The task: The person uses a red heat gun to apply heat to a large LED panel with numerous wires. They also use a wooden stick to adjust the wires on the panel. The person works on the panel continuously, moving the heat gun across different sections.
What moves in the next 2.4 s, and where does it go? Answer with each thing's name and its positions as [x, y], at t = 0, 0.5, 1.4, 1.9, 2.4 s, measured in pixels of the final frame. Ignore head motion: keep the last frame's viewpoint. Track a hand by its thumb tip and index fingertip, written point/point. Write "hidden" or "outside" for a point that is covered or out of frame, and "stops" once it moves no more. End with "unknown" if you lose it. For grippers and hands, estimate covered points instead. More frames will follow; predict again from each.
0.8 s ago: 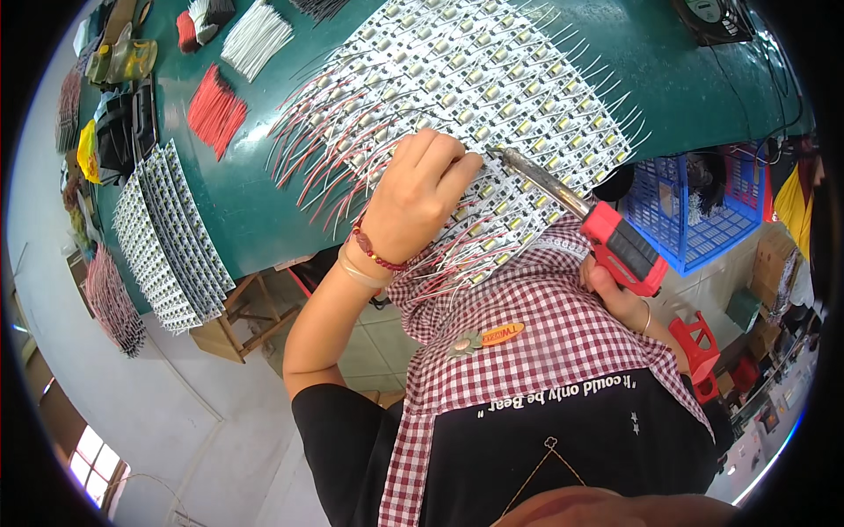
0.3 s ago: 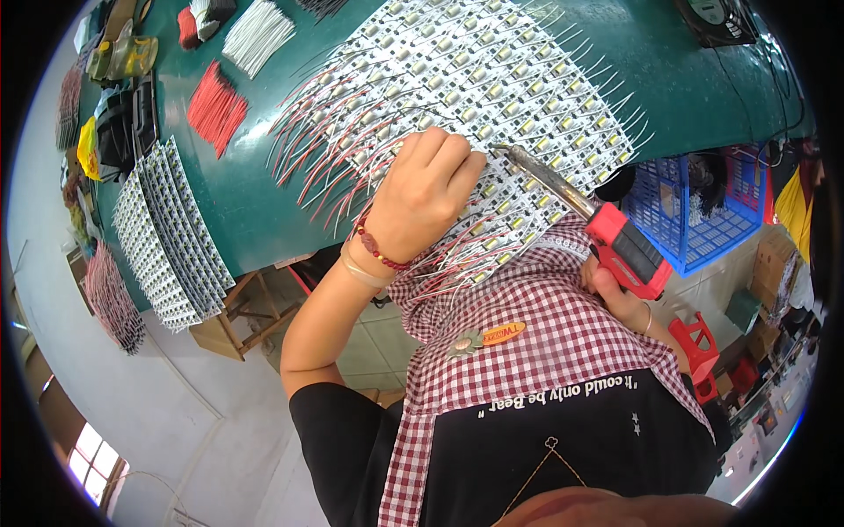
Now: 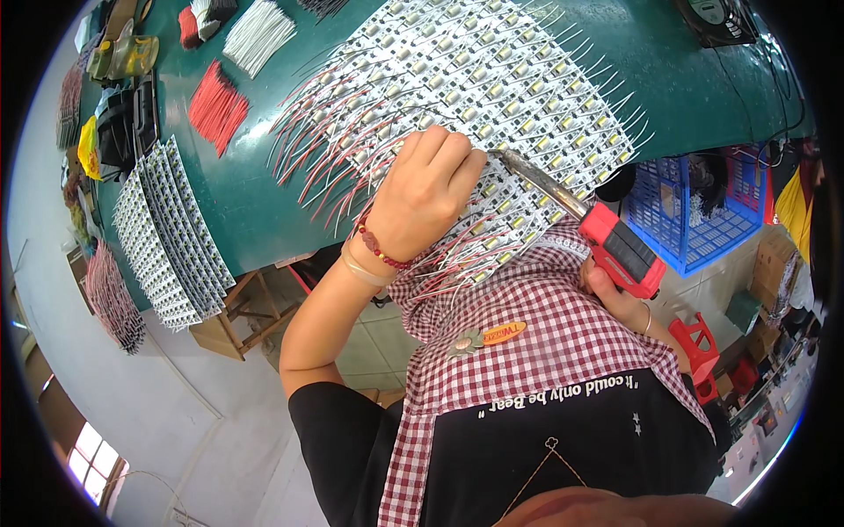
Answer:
red soldering heat gun: [599, 224] [618, 223] [608, 238] [613, 241] [621, 240]
left hand: [462, 177]/[478, 156] [462, 174]/[478, 153] [474, 192]/[493, 172] [480, 196]/[488, 171] [428, 209]/[441, 186]
right hand: [582, 276]/[582, 275] [594, 276]/[591, 280] [589, 289]/[591, 280] [592, 289]/[592, 284] [599, 289]/[595, 288]

